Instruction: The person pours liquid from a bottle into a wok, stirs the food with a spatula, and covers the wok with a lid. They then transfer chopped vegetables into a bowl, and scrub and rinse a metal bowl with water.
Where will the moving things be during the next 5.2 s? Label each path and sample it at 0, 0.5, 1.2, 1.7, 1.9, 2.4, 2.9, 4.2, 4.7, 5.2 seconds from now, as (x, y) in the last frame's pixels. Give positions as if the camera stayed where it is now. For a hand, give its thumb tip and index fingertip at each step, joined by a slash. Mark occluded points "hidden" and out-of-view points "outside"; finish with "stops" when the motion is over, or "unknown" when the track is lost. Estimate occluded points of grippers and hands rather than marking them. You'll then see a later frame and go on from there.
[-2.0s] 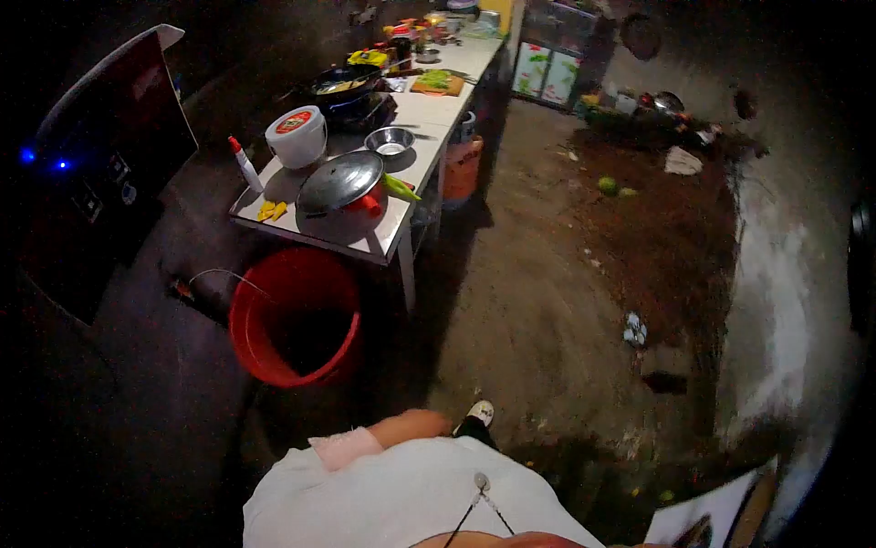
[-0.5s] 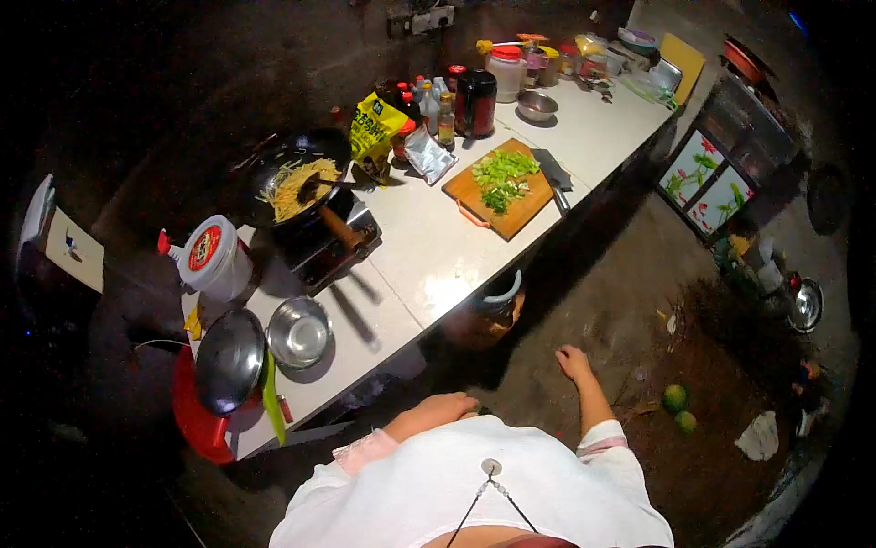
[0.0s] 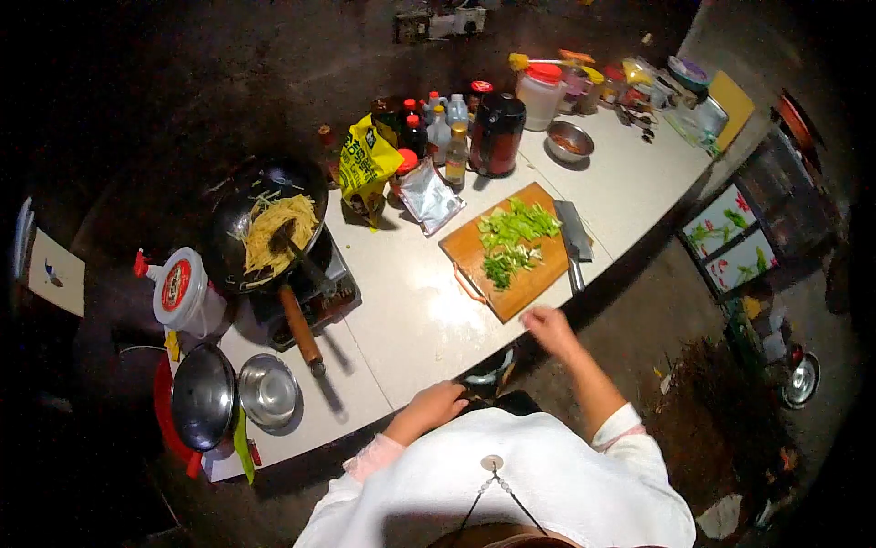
translucent plastic bottle with red label: (457, 115) (457, 115) (444, 120) (453, 107) (448, 365) outside (318, 501) (181, 319) (230, 252) (239, 230)
yellow bottle cap: hidden hidden hidden (432, 55) (402, 256) (371, 542) (258, 476) hidden (222, 417) (230, 423)
left hand: (465, 404)/(461, 397) (506, 369)/(498, 372) (536, 379)/(525, 382) (490, 385)/(477, 380) (429, 439)/(404, 423) (382, 546)/(363, 531) (240, 475)/(262, 457) (247, 329)/(258, 313) (210, 417)/(227, 406) (219, 424)/(235, 413)
right hand: (522, 317)/(523, 316) (434, 111)/(438, 109) (430, 102)/(433, 107) (449, 78)/(443, 65) (438, 268)/(425, 250) (390, 522)/(374, 511) (311, 438)/(296, 419) (203, 326)/(228, 240) (246, 240)/(264, 199) (251, 221)/(271, 186)

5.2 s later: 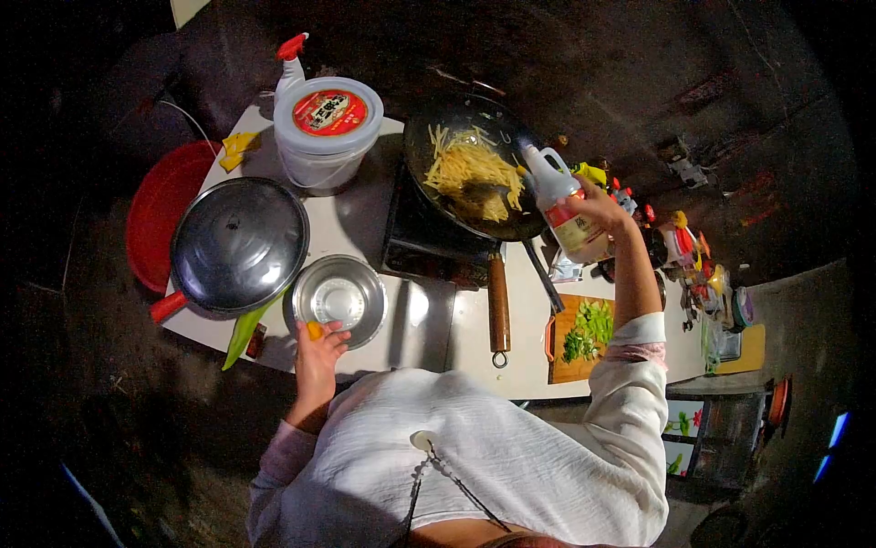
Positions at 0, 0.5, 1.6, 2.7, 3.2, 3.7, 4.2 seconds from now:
translucent plastic bottle with red label: (565, 207) (559, 200) (575, 191) (556, 180) (575, 198) (584, 201) (619, 196)
yellow bottle cap: (313, 330) (313, 332) (313, 328) (312, 330) (312, 328) (310, 328) (318, 308)
left hand: (297, 322)/(327, 322) (297, 322)/(328, 323) (301, 316)/(329, 316) (297, 317)/(324, 318) (300, 316)/(326, 320) (301, 316)/(327, 320) (311, 296)/(334, 299)
right hand: (561, 202)/(567, 178) (554, 195)/(559, 173) (569, 181)/(576, 166) (553, 169)/(558, 151) (571, 190)/(578, 169) (578, 190)/(586, 173) (633, 193)/(634, 172)

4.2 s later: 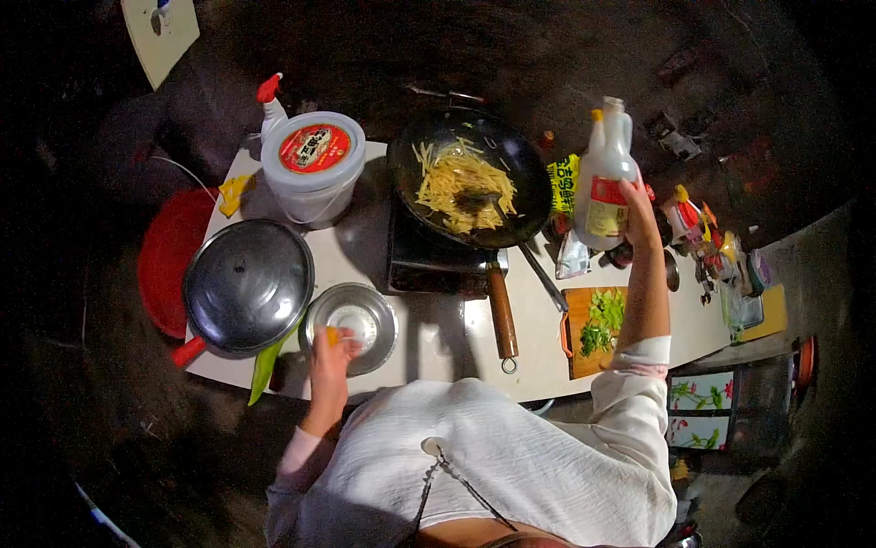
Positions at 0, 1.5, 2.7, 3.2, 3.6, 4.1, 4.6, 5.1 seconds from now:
translucent plastic bottle with red label: (605, 185) (633, 328) (609, 264) stops
yellow bottle cap: (333, 336) (506, 297) (641, 251) stops
long-handled metal spatula: (519, 242) (519, 242) (519, 242) (538, 200) (551, 206) (523, 183) (515, 200) (503, 193)
left hand: (318, 327)/(341, 327) (658, 341)/(665, 344) (501, 361)/(498, 349) (420, 399)/(421, 387) (344, 396)/(345, 387) (346, 383)/(345, 372) (335, 387)/(334, 376) (333, 385)/(331, 374)
right hand: (617, 180)/(617, 157) (622, 353)/(647, 308) (588, 264)/(595, 253) (588, 237)/(586, 233) (595, 195)/(607, 203) (583, 198)/(584, 189) (564, 208)/(563, 206) (577, 202)/(586, 195)

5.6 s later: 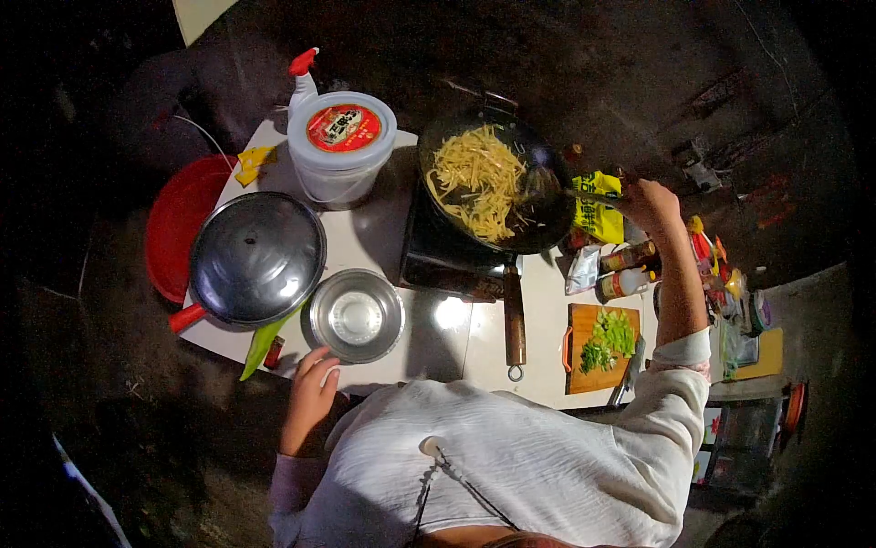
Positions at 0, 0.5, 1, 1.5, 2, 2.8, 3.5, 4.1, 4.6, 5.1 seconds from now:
long-handled metal spatula: (575, 193) (530, 187) (573, 223) (551, 210) (534, 168) (527, 175) (550, 161) (529, 147) (529, 171) (537, 175)
right hand: (624, 199)/(632, 201) (572, 207)/(575, 203) (615, 220)/(625, 223) (614, 219)/(616, 227) (576, 191)/(580, 181) (574, 199)/(577, 194) (600, 183)/(605, 182) (582, 160)/(592, 158) (592, 176)/(588, 170) (597, 194)/(604, 192)

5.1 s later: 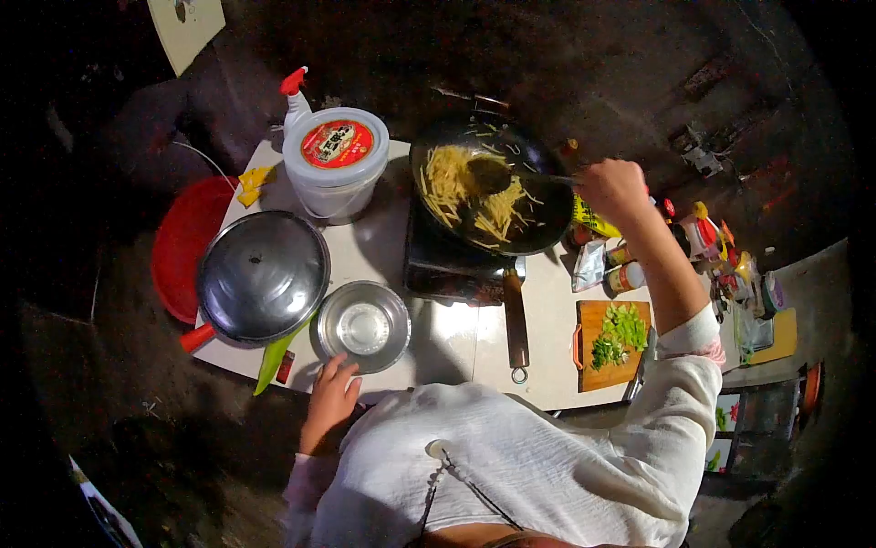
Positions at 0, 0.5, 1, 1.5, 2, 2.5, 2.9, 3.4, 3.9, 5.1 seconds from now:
long-handled metal spatula: (527, 175) (531, 185) (530, 179) (485, 164) (523, 156) (544, 218) (580, 209) (536, 188) (522, 175) (537, 214)
left hand: (358, 383)/(354, 369) (354, 384)/(350, 371) (354, 382)/(351, 369) (355, 384)/(351, 370) (361, 381)/(359, 366) (364, 379)/(361, 365) (353, 387)/(350, 374) (348, 382)/(344, 371) (341, 372)/(322, 361) (329, 376)/(329, 363)
right hand: (590, 189)/(597, 186) (571, 199)/(577, 205) (585, 193)/(595, 189) (549, 177)/(565, 175) (549, 171)/(551, 169) (603, 219)/(607, 221) (617, 210)/(624, 215) (581, 204)/(585, 199) (571, 193)/(575, 183) (408, 371)/(398, 361)

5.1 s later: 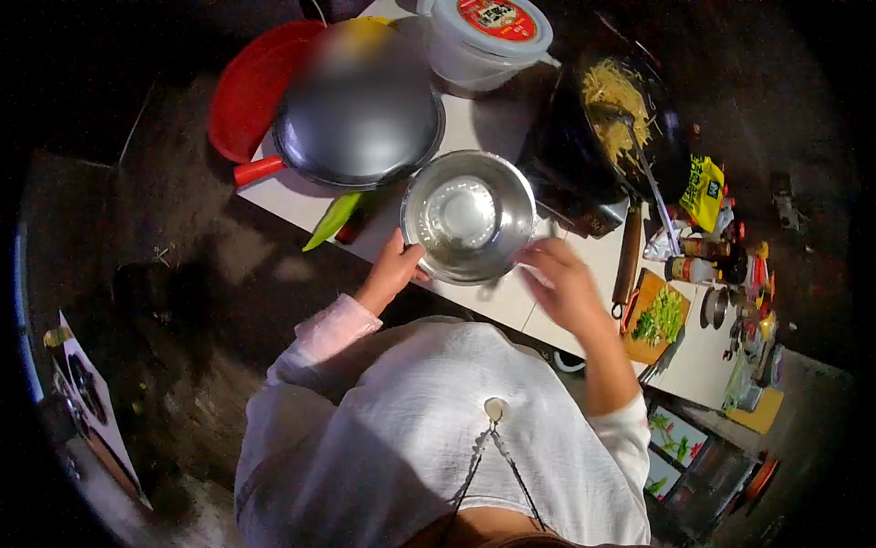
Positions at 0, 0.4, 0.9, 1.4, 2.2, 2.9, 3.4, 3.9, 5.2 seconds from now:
empty stainless steel bowl: (468, 218) (468, 247) (444, 290) (239, 324) (115, 349) (64, 328) (49, 293) (134, 133) (245, 31)
left hand: (422, 248)/(422, 234) (428, 278)/(420, 247) (409, 331)/(391, 293) (238, 369)/(218, 347) (122, 375)/(119, 362) (73, 337)/(64, 339) (59, 293)/(54, 280) (118, 152)/(123, 142) (225, 39)/(229, 45)
right hand: (540, 268)/(536, 254) (440, 221)/(439, 225) (441, 296)/(441, 284) (297, 353)/(282, 337) (134, 349)/(135, 347) (84, 275)/(87, 272) (100, 228)/(105, 224) (144, 140)/(154, 140) outside

